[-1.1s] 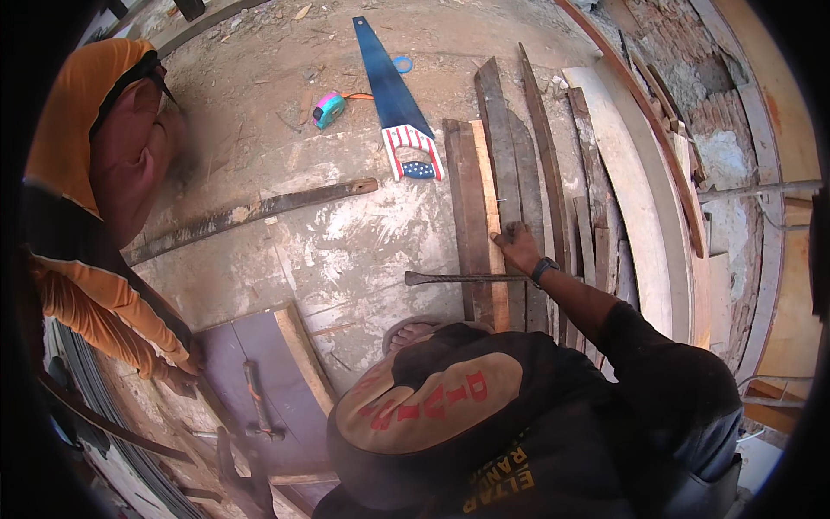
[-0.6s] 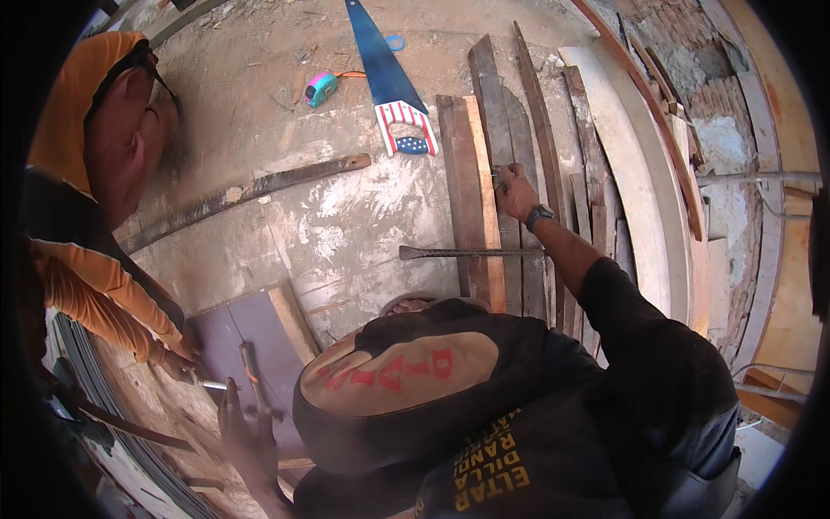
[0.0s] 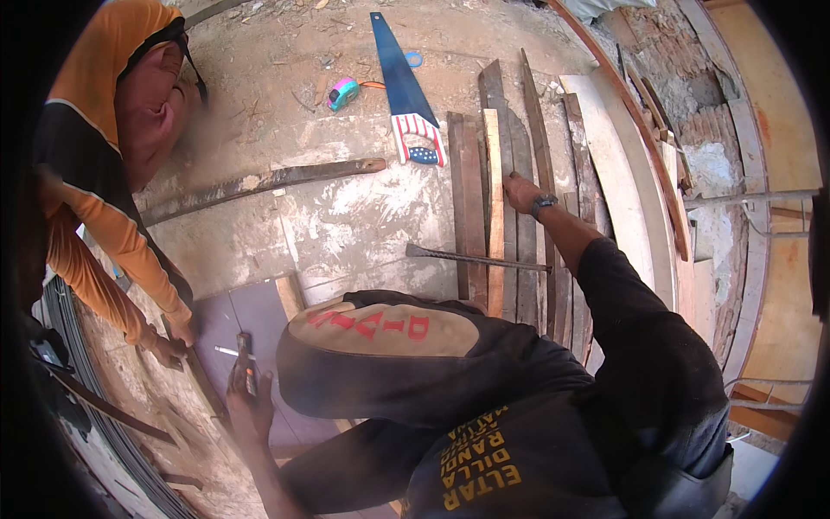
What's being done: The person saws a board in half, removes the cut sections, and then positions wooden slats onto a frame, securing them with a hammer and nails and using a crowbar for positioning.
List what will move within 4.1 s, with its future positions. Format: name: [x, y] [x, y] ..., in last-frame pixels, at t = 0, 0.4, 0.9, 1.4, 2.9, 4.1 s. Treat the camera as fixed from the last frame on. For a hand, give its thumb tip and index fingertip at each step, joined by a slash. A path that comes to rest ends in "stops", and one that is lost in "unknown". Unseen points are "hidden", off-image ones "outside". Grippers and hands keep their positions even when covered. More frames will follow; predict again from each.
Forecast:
light wooden slat with bark: [495, 208] [519, 205] [615, 155] [445, 103] [284, 285] [286, 331]
cigarette: [231, 352] [230, 346] [230, 344] [217, 407] [423, 466] [423, 466]
dark metal crowbar: [477, 259] [470, 284] [434, 274] stops
left hand: [266, 377]/[241, 346] [261, 371]/[238, 340] [260, 367]/[240, 337] [284, 463]/[225, 398] [375, 376]/[328, 347] [314, 393]/[342, 356]
right hand: [505, 190]/[501, 184] [512, 196]/[513, 197] [644, 130]/[627, 125] [540, 36]/[471, 27] [313, 301]/[282, 353] [306, 359]/[281, 343]

